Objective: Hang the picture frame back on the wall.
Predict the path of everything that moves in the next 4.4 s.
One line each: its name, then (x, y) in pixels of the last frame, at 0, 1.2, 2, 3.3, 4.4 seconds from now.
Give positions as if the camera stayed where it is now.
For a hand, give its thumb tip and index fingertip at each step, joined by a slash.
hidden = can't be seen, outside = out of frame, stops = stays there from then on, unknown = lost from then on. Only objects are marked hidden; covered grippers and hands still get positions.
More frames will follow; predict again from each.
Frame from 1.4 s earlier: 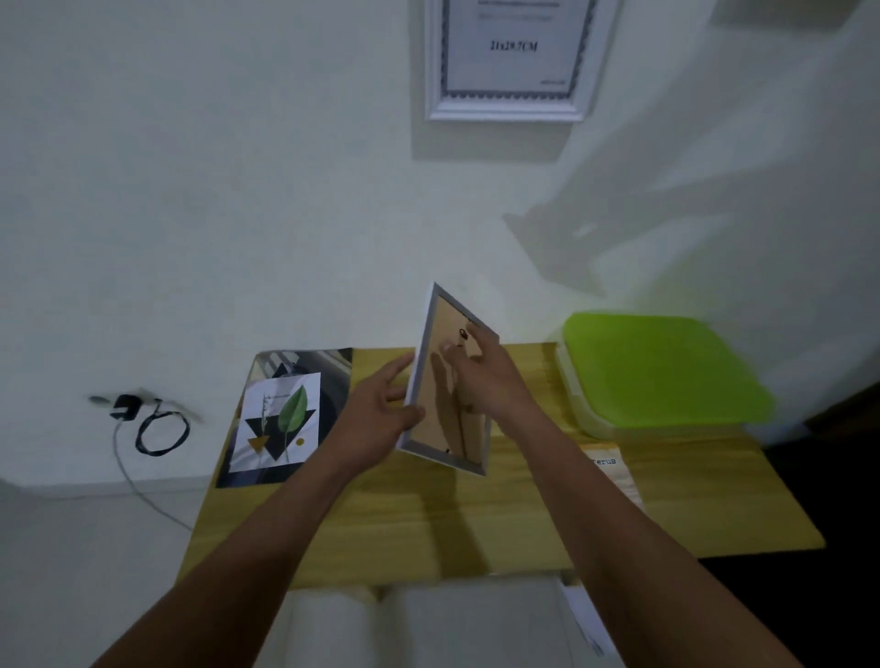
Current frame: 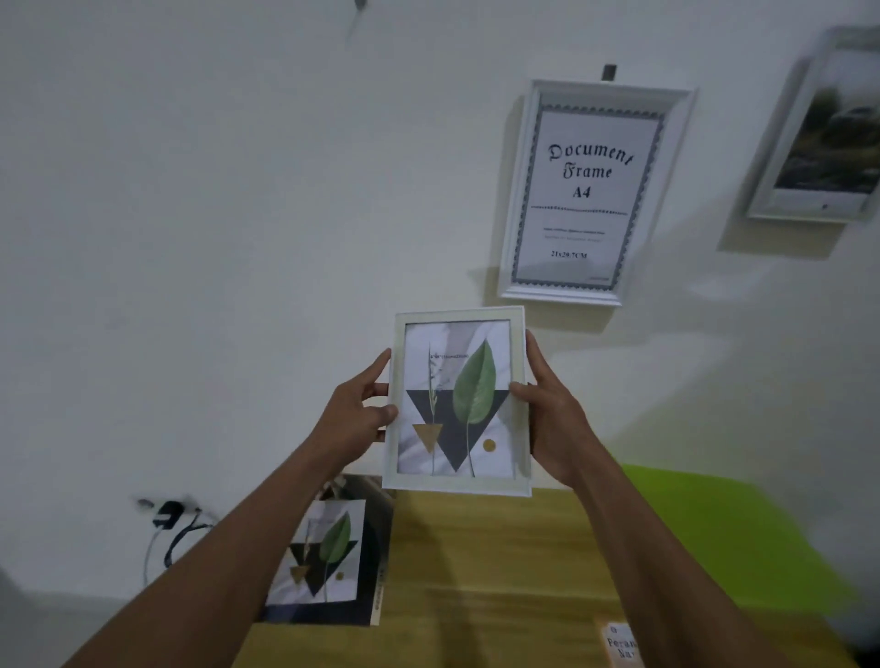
small framed leaf picture: (459, 401) (351, 74) (351, 91) stops
left hand: (392, 409)/(391, 347) (299, 85)/(275, 8) (300, 104)/(273, 26) (306, 104)/(276, 22) (309, 105)/(276, 26)
right hand: (509, 388)/(517, 330) (391, 78)/outside (397, 93)/(422, 11) (408, 98)/(433, 39) (409, 93)/(438, 42)

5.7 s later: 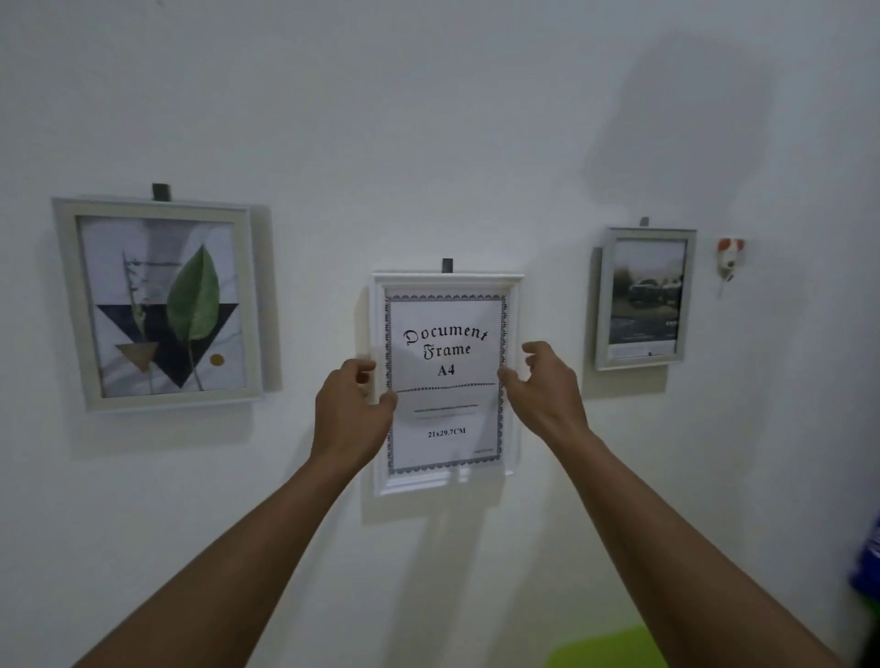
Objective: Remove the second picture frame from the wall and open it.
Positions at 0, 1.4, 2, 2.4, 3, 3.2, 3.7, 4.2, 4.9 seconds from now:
white A4 picture frame: (445, 384) outside outside outside outside outside outside outside outside
"Document Frame A4" paper sheet: (445, 384) outside outside hidden hidden hidden hidden hidden hidden
left hand: (393, 391)/(373, 364) outside outside outside outside outside outside outside outside
right hand: (502, 367)/(526, 345) outside/(527, 662) outside outside outside outside outside outside outside

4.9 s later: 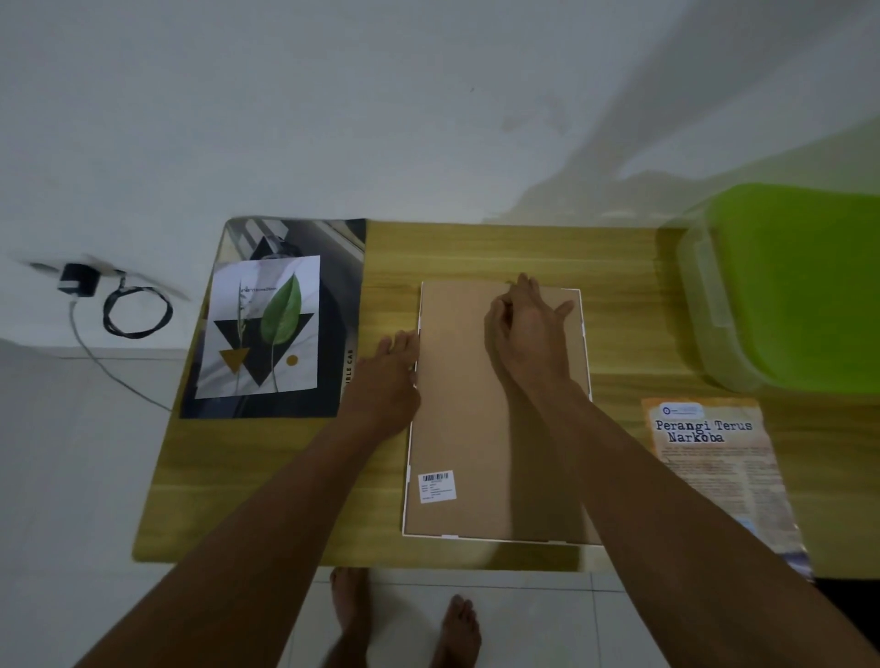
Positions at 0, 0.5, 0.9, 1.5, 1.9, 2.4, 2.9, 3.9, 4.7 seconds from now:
white A4 picture frame: (502, 410) (501, 411) (502, 406) (480, 401) stops
brown backing board: (502, 408) (499, 408) (501, 403) (490, 399) (485, 388) (488, 380) (503, 387) (821, 336) (835, 308)
left hand: (406, 373)/(414, 326) (457, 377)/(422, 335) (456, 373)/(421, 325) (451, 363)/(420, 316) (445, 355)/(416, 304) (434, 349)/(395, 291) (422, 359)/(393, 285) (779, 311)/(749, 245) (748, 301)/(699, 270)
right hand: (505, 304)/(504, 309) (505, 303)/(519, 284) (510, 301)/(523, 277) (540, 332)/(568, 323) (550, 360)/(577, 307) (550, 380)/(578, 302) (580, 383)/(611, 324) outside outside

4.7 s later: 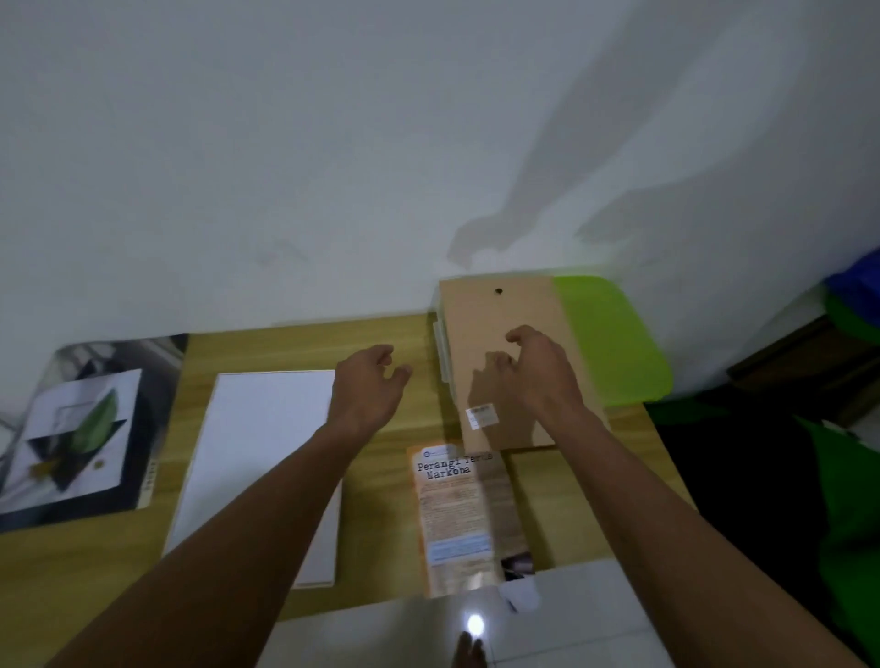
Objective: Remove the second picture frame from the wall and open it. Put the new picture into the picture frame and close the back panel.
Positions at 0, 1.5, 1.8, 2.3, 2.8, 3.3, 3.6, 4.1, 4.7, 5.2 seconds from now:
"Document Frame A4" paper sheet: (264, 471) (236, 484) (234, 486) (246, 477) (249, 471) (251, 461) (260, 458) (264, 451) (188, 445) (264, 444)
left hand: (410, 364)/(390, 345) (197, 527)/(167, 477) (198, 526)/(168, 477) (194, 509)/(171, 474) (191, 504)/(168, 468) (186, 487)/(169, 468) (181, 474)/(179, 462) (197, 475)/(200, 483) (138, 439)/(145, 410) (173, 436)/(177, 399)
right hand: (504, 351)/(511, 334) (285, 518)/(299, 465) (284, 496)/(300, 449) (309, 469)/(314, 453) (314, 469)/(314, 472) (315, 454)/(312, 436) (318, 451)/(314, 436) (319, 453)/(309, 444) (200, 389)/(252, 384) (293, 422)/(312, 375)

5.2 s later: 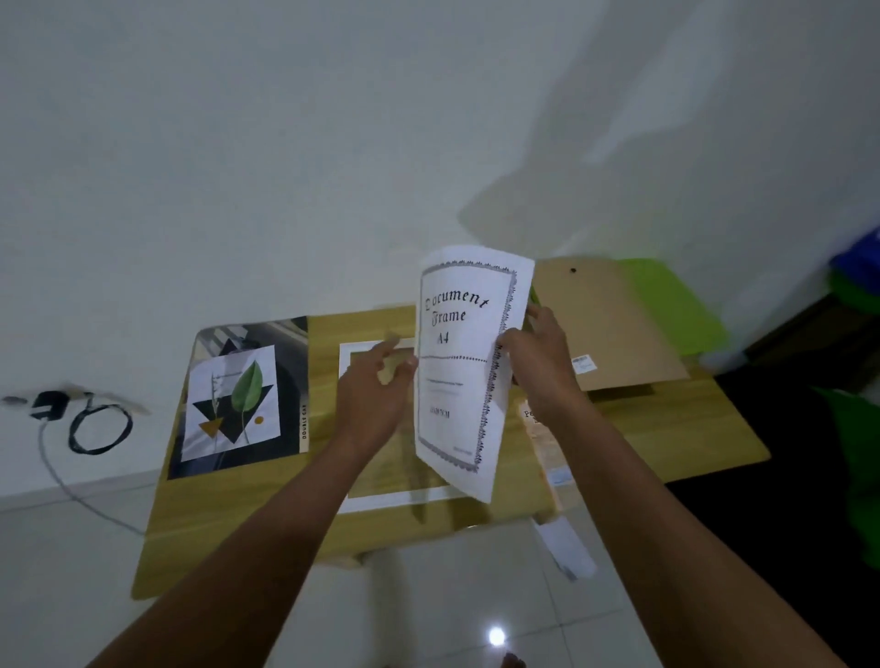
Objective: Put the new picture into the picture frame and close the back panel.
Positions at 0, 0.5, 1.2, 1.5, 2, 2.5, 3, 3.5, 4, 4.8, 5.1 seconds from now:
"Document Frame A4" paper sheet: (465, 364) (511, 460) (558, 486) (564, 477) (564, 474) (577, 472) stops
car brochure: (243, 395) (243, 395) (243, 395) (243, 395) (243, 395) (243, 395) (243, 395) (248, 392) (241, 431) (229, 506) (228, 520)
loose leaf art print: (232, 402) (232, 402) (232, 402) (232, 402) (232, 402) (232, 402) (232, 402) (241, 396) (251, 391) (261, 377) (267, 374)
left hand: (411, 353)/(399, 331) (468, 452)/(451, 412) (524, 480)/(501, 442) (538, 466)/(509, 430) (552, 477)/(524, 433) (469, 437)/(441, 419) (249, 418)/(239, 420) (231, 418)/(234, 387) (236, 410)/(238, 381) (231, 395)/(234, 364) (232, 394)/(236, 365)
right hand: (504, 337)/(504, 308) (583, 434)/(577, 398) (619, 448)/(615, 425) (602, 453)/(604, 425) (600, 456)/(600, 420) (526, 427)/(522, 405) (311, 404)/(315, 384) (281, 420)/(290, 386) (278, 454)/(284, 422) (243, 529)/(269, 458) (241, 548)/(266, 472)

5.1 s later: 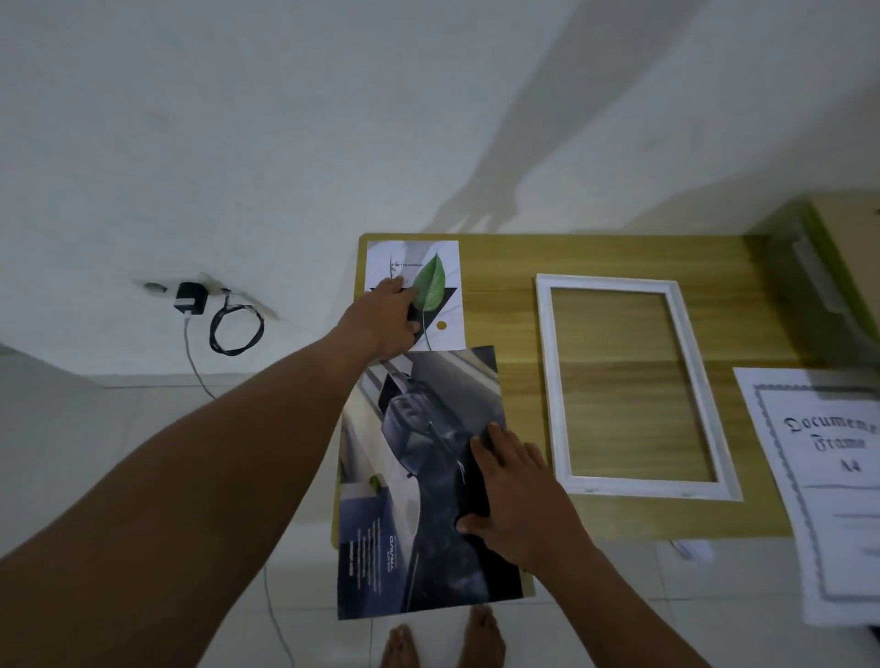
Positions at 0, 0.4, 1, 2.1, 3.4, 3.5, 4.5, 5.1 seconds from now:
car brochure: (428, 477) (426, 484) (423, 486) (449, 386) (632, 379) (636, 380) (629, 381) (634, 375)
loose leaf art print: (414, 296) (417, 292) (385, 296) stops
left hand: (414, 321)/(414, 285) (420, 317)/(418, 284) (361, 446)/(336, 413) (370, 311)/(380, 269) (561, 360)/(538, 301) (568, 362)/(550, 305) (584, 365)/(565, 327) (614, 406)/(568, 339)
right hand: (453, 516)/(471, 427) (450, 525)/(471, 440) (445, 494)/(477, 430) (441, 380)/(470, 344) (702, 382)/(718, 336) (697, 383)/(713, 339) (664, 391)/(670, 340) (677, 435)/(677, 349)

